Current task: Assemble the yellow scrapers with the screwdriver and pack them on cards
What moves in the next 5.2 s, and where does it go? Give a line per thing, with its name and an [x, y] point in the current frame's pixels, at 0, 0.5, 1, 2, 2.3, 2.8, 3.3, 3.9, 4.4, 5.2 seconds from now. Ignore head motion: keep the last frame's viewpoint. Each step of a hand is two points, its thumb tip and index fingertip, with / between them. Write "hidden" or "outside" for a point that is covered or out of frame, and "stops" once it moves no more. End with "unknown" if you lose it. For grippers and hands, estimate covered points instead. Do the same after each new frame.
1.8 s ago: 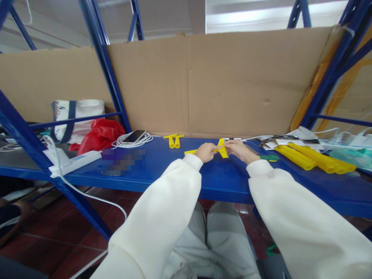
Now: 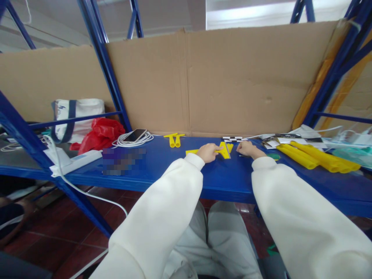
yellow scraper: [212, 152] [213, 152] [213, 152] [212, 149] [212, 151] [209, 134] [205, 147] [208, 155] stops
left hand: [216, 153]/[222, 148] [217, 153]/[223, 151] [218, 153]/[224, 151] [215, 149]/[221, 141] [214, 149]/[220, 140] [212, 134]/[214, 130] [213, 137]/[211, 137] [220, 148]/[218, 147] stops
right hand: [239, 150]/[236, 152] [224, 145]/[224, 146] [225, 145]/[224, 146] [218, 147]/[220, 148] [216, 146]/[220, 149] [240, 143]/[236, 141] unknown

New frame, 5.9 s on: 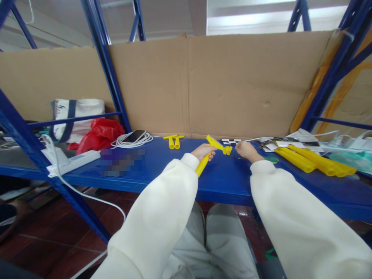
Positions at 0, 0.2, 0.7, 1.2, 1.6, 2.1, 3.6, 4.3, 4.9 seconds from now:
small metal screw: [235, 146] [227, 143] [231, 164] [231, 164] hidden hidden [221, 146] [221, 148] [221, 149]
right hand: [237, 148]/[235, 149] [227, 143]/[225, 145] [225, 153]/[222, 154] [226, 160]/[232, 161] [227, 163]/[229, 163] [232, 154]/[228, 156] [219, 148]/[222, 148] [220, 149]/[222, 149] [223, 151]/[223, 150]

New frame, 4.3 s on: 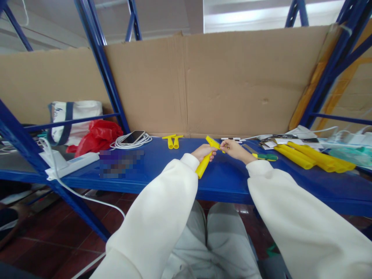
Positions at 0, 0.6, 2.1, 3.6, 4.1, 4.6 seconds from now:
green and yellow screwdriver: [263, 157] [263, 157] [263, 157] hidden hidden [238, 152]

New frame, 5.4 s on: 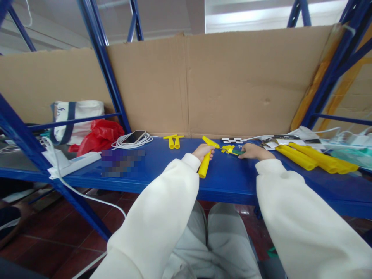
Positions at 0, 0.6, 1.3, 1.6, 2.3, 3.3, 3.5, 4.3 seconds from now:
green and yellow screwdriver: [235, 152] [237, 136] [236, 135] [235, 135] [235, 136] [233, 136] stops
right hand: [235, 154]/[240, 152] [237, 130]/[240, 130] [237, 129]/[239, 129] [237, 128]/[239, 129] [236, 128]/[239, 128] [242, 124]/[240, 132] [240, 123]/[241, 132] [237, 126]/[239, 133]

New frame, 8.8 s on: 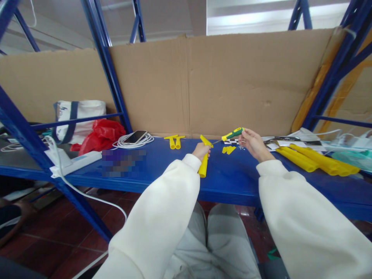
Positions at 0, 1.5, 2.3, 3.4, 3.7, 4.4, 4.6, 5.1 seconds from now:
green and yellow screwdriver: [230, 136] [231, 138] [230, 137] [231, 137] [231, 137] [240, 136] [237, 140] [227, 145]
right hand: [239, 128]/[239, 131] [239, 128]/[242, 133] [239, 128]/[244, 135] [237, 129]/[243, 136] [237, 128]/[242, 136] [247, 123]/[254, 133] [240, 128]/[248, 136] [230, 140]/[233, 143]

